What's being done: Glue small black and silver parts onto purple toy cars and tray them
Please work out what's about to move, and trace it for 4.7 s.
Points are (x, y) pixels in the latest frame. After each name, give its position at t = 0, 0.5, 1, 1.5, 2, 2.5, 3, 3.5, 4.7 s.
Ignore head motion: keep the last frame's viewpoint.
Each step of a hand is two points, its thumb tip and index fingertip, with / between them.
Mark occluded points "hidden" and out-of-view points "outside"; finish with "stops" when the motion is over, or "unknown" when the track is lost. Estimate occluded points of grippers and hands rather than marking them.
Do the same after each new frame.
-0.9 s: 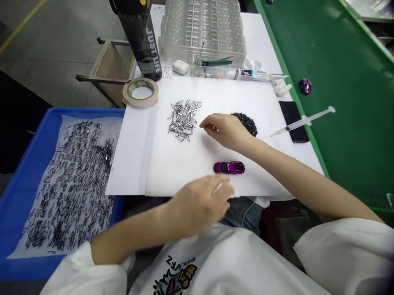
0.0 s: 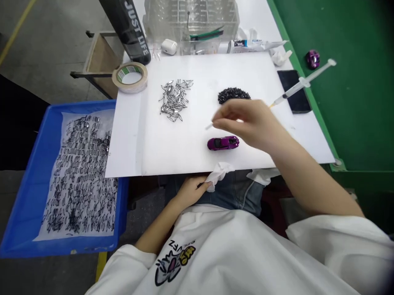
white tissue: (218, 175) (218, 191) (222, 181) (222, 179) (222, 168) stops
small silver window part: (209, 126) (230, 189) (231, 185) (238, 163) (247, 138) (224, 130) (225, 128) (224, 130) hidden
left hand: (211, 183)/(213, 186) (233, 195)/(228, 196) (233, 190)/(225, 193) (232, 193)/(226, 191) (211, 158)/(212, 148) (217, 132)/(220, 124) (218, 131)/(222, 129) (214, 136)/(220, 135) (212, 144)/(218, 137)
right hand: (215, 125)/(215, 127) (234, 186)/(233, 187) (234, 185)/(233, 185) (236, 187)/(233, 187) (253, 141)/(252, 142) (233, 127)/(229, 128) (234, 127)/(230, 128) (241, 122)/(233, 125) (228, 144)/(223, 133)

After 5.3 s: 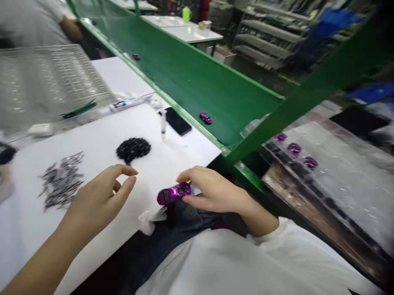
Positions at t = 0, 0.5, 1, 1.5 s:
purple toy car: (174, 193) (353, 179) hidden hidden
purple toy car: (206, 118) (212, 117) (211, 125) (134, 186)
left hand: (134, 179)/(134, 177) (204, 123)/(211, 115) (212, 127)/(211, 122) (140, 191)/(138, 186)
right hand: (185, 196)/(177, 185) (354, 178)/(382, 179) unknown

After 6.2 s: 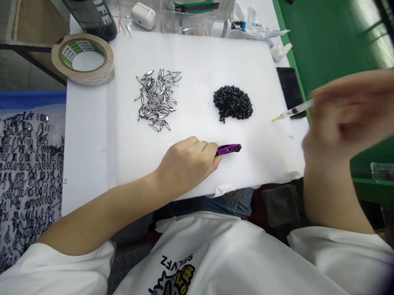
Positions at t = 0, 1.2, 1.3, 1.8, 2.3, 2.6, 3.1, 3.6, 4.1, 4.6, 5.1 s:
purple toy car: (225, 149) (226, 150) (226, 149) (226, 149) (226, 150) (227, 149) (227, 149) (226, 149) (225, 150) (222, 160) (222, 160)
white tissue: (222, 191) (222, 191) (222, 191) (222, 191) (222, 191) (222, 191) (222, 191) (222, 191) (222, 191) (222, 191) (215, 181)
left hand: (217, 155)/(211, 151) (217, 155)/(211, 152) (217, 155)/(210, 152) (217, 156)/(211, 152) (217, 156)/(210, 153) (218, 155)/(210, 153) (216, 154)/(211, 151) (216, 153)/(211, 152) (216, 157)/(211, 152) (217, 201)/(221, 189) (212, 196)/(205, 187)

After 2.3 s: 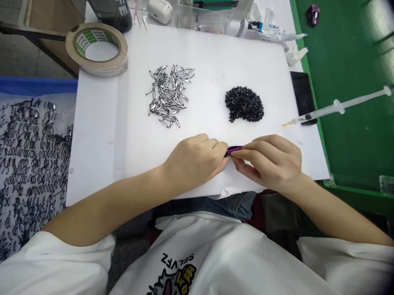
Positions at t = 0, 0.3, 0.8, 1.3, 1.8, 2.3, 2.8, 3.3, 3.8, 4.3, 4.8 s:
purple toy car: (235, 151) (236, 150) (236, 150) (235, 150) (234, 151) (230, 161) (230, 161) (230, 161) (230, 161) (231, 160) (235, 153)
white tissue: (227, 193) (227, 193) (227, 193) (227, 193) (227, 193) (227, 193) (218, 182) (214, 208) (221, 195) (229, 190) (229, 190)
small silver window part: hidden hidden hidden hidden hidden hidden (235, 160) (240, 216) (242, 210) (259, 152) (241, 144)
left hand: (227, 156)/(219, 153) (228, 156)/(219, 153) (226, 154)/(220, 151) (226, 154)/(221, 152) (226, 158)/(220, 152) (225, 202)/(229, 190) (215, 197)/(209, 187) (222, 203)/(223, 211) (232, 211)/(230, 208) (223, 175)/(228, 160) (240, 148)/(239, 142)
right hand: (234, 155)/(236, 155) (240, 152)/(244, 155) (236, 156)/(237, 152) (236, 154)/(233, 154) (257, 128)/(249, 126) (184, 122)/(175, 115) (246, 160)/(246, 164) (247, 215)/(246, 216) (253, 209)/(252, 211) (271, 155)/(268, 153) (254, 146)/(251, 146)

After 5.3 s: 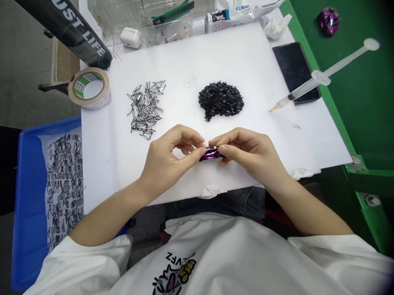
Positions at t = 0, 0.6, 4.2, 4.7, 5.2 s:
purple toy car: (328, 21) (328, 21) (368, 53) (204, 161) (206, 160)
left hand: (204, 151)/(203, 146) (197, 156)/(200, 157) (192, 157)/(200, 159) (186, 147)/(195, 147) (198, 164)/(203, 155)
right hand: (218, 148)/(217, 147) (226, 143)/(223, 147) (373, 44)/outside (208, 155)/(214, 160) (326, 61)/(298, 91)

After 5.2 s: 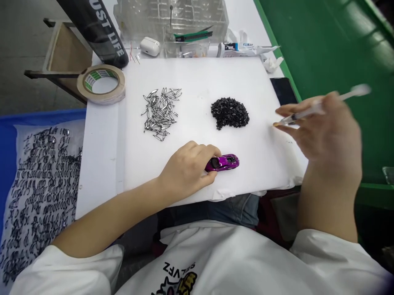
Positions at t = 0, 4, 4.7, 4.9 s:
clear glue syringe: (319, 107) (299, 108) (294, 110) (294, 110)
right hand: (321, 94)/(301, 113) (243, 123)/(239, 124) (228, 130)/(227, 134) (227, 153)/(225, 154)

